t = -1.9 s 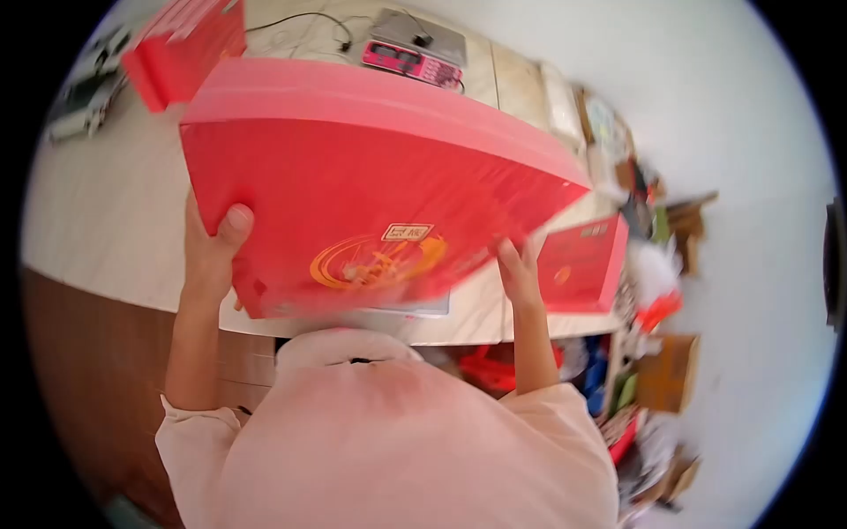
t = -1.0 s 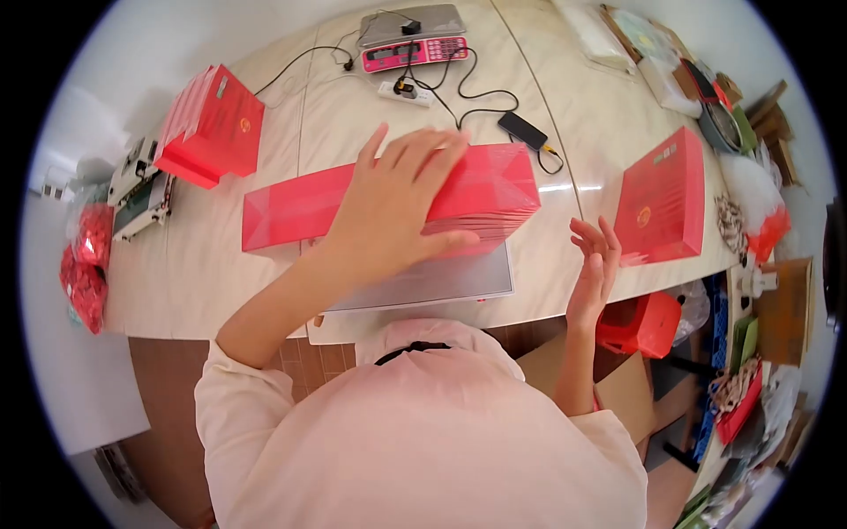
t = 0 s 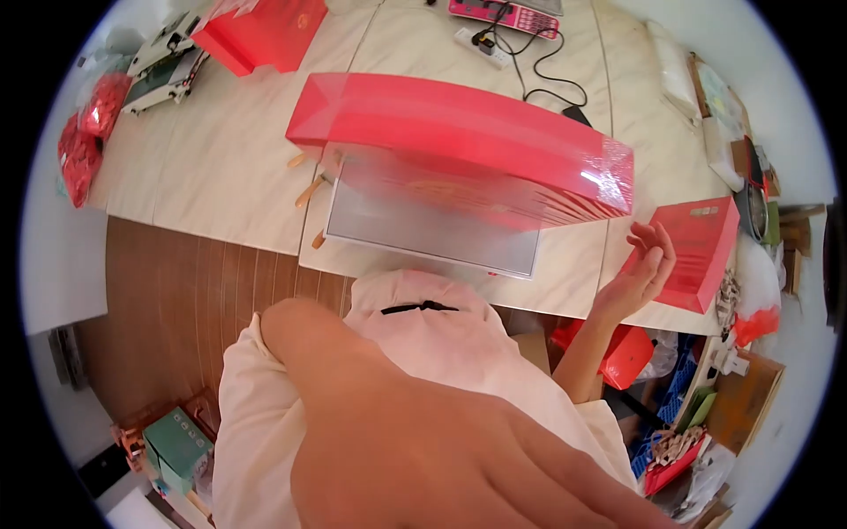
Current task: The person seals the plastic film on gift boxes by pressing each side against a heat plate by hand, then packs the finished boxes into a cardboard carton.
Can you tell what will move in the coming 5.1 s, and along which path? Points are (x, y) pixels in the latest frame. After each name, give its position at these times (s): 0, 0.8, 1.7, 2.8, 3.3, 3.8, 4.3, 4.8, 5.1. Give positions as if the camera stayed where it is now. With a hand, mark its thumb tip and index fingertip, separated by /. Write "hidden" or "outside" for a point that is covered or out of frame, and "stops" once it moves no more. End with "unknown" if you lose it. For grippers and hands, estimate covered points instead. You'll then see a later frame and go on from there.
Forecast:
red film-wrapped gift box: (457, 159) (457, 140) (387, 128) (436, 116) (427, 131) (418, 122) (491, 220) (437, 200) (388, 186)
left hand: outside (308, 108)/(328, 67) (220, 122)/(250, 85) (326, 98)/(348, 99) (339, 163)/(370, 164) (278, 144)/(326, 129) (439, 313)/(385, 279) (456, 348)/(438, 312) (473, 336)/(470, 299)
right hand: (662, 249)/(657, 225) (628, 181)/(628, 140) (538, 124)/(528, 100) (552, 67)/(563, 46) outside (585, 87)/(563, 79) (615, 85)/(583, 70) (508, 41)/(501, 57) (382, 182)/(415, 73)

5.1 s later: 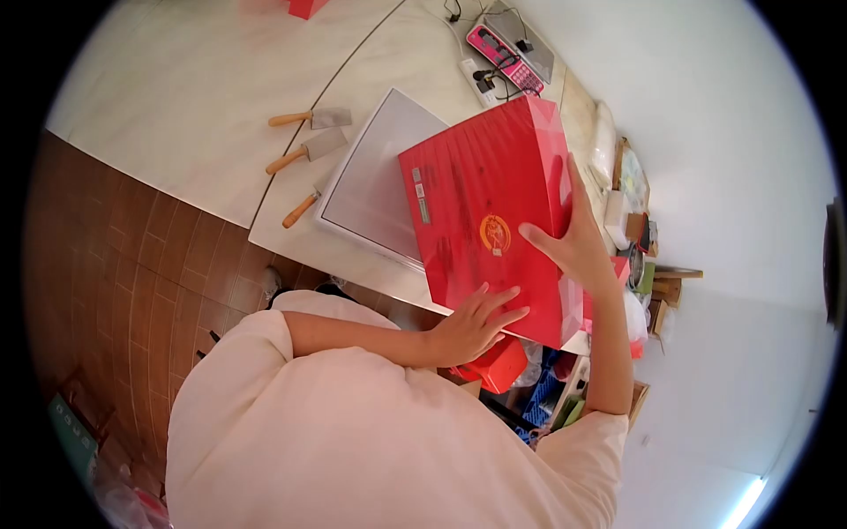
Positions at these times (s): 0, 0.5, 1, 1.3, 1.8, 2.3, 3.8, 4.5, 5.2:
red film-wrapped gift box: (492, 214) (490, 208) (469, 158) (477, 171) (470, 176) (462, 151) (503, 236) (452, 229) (423, 197)
left hand: (500, 336)/(525, 309) (281, 224)/(289, 220) (273, 240)/(282, 237) (280, 227)/(286, 219) (312, 232)/(310, 204) (309, 234)/(308, 210) (380, 281)/(384, 285) (440, 270)/(438, 167) (392, 236)/(373, 143)
right hand: (530, 223)/(566, 158) (533, 226)/(564, 176) (522, 159)/(546, 114) (522, 165)/(544, 114) (520, 176)/(540, 122) (508, 127)/(526, 78) (569, 285)/(598, 221) (511, 282)/(528, 203) (475, 249)/(468, 169)

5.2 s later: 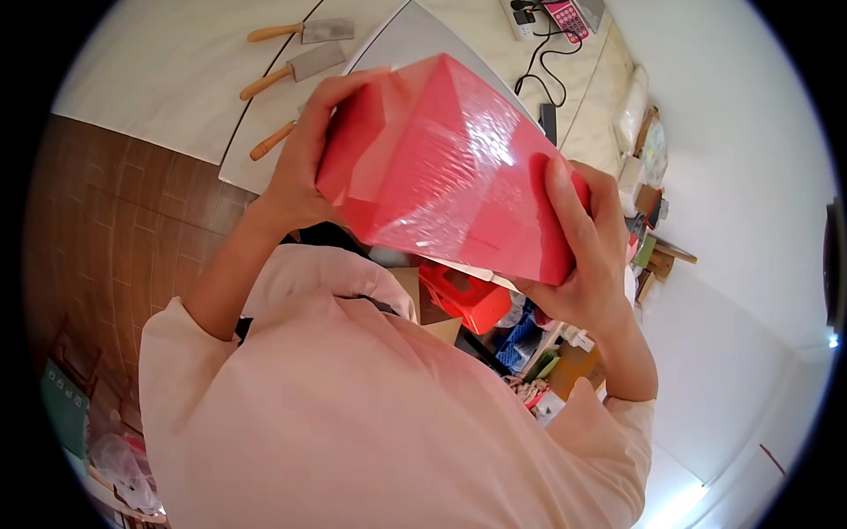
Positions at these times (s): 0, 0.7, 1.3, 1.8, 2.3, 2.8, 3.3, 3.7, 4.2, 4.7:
red film-wrapped gift box: (443, 179) (520, 244) (501, 200) (394, 222) (530, 175) (536, 287) (511, 289) (544, 274) (527, 192) (529, 178)
left hand: (390, 225)/(374, 79) (443, 249)/(467, 146) (390, 224)/(382, 92) (226, 224)/(239, 204) (296, 241)/(373, 199) (470, 401)/(516, 331) (515, 259)/(501, 265) (392, 202)/(414, 194) (275, 200)/(298, 193) (267, 184)/(288, 180)
right hand: (503, 259)/(529, 161) (638, 276)/(627, 235) (605, 266)/(623, 206) (487, 262)/(541, 151) (713, 232)/(698, 199) (588, 273)/(573, 243) (601, 299)/(587, 272) (673, 316)/(676, 276) (610, 142)/(646, 114) (617, 124)/(655, 99)

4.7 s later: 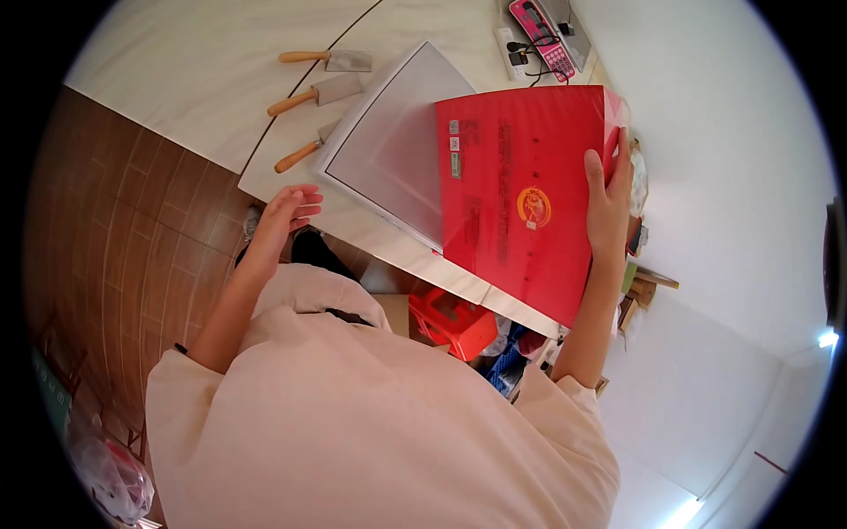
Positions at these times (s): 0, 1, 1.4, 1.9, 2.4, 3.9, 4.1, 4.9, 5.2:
red film-wrapped gift box: (524, 196) (523, 187) (521, 156) (522, 130) (525, 189) (538, 269) (525, 299) (515, 297) (528, 304)
left hand: (299, 191)/(316, 190) (319, 165)/(323, 152) (315, 164)/(323, 155) (316, 165)/(323, 157) (316, 161)/(323, 154) (517, 336)/(537, 262) (534, 366)/(547, 288) (482, 220)/(484, 244) (454, 243)/(461, 212)
right hand: (592, 151)/(624, 130) (581, 196)/(615, 166) (586, 158)/(614, 136) (588, 111)/(617, 94) (578, 190)/(616, 156) (577, 295)/(569, 272) (537, 300)/(525, 277) (567, 353)/(555, 325) (586, 363)/(583, 333)

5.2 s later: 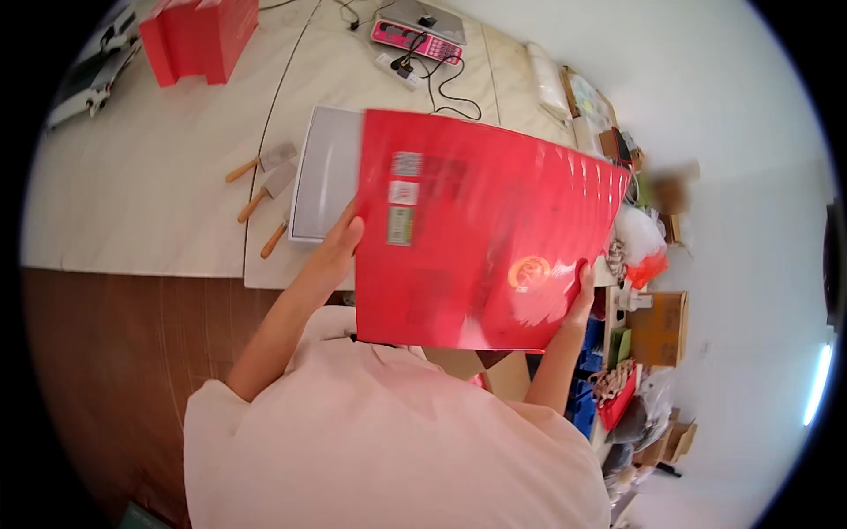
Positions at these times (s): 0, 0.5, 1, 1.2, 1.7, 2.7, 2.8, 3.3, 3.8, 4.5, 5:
red film-wrapped gift box: (479, 235) (425, 252) (428, 185) (425, 166) (337, 210) (428, 155) (441, 148) (424, 175) (440, 182) (287, 157) (422, 227)
left hand: (357, 215)/(374, 198) (305, 200)/(332, 186) (296, 198)/(322, 190) (275, 232)/(291, 207) (289, 247)/(241, 152) (410, 157)/(419, 92) (419, 147)/(437, 84) (396, 201)/(405, 115) (415, 196)/(425, 116) (161, 161)/(152, 130) unknown
right hand: (590, 260)/(579, 240) (526, 310)/(613, 226) (513, 290)/(612, 182) (565, 259)/(597, 165) (371, 254)/(351, 244) (522, 214)/(501, 213) (520, 215)/(500, 213) (504, 207)/(482, 209) (511, 218)/(491, 219) (454, 199)/(424, 179) (474, 267)/(430, 201)

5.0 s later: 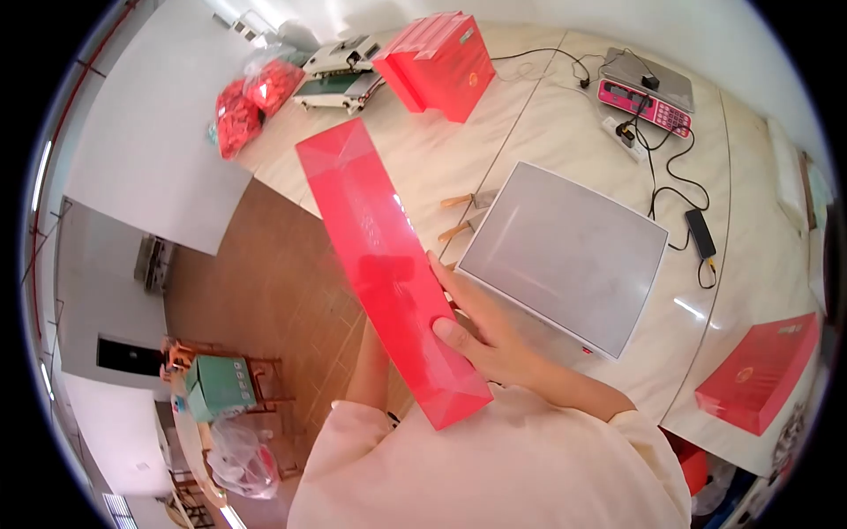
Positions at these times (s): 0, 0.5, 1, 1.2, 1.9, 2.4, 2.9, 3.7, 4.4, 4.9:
red film-wrapped gift box: (390, 271) (450, 236) (473, 217) (519, 218) (540, 219) (556, 207) (567, 207) (568, 204) (561, 207) (550, 219)
right hand: (435, 329)/(431, 259) (499, 239)/(488, 195) (514, 216)/(533, 166) (566, 206)/(587, 143) (576, 218)/(557, 155) (587, 181)/(587, 143) (581, 189)/(573, 154) unknown

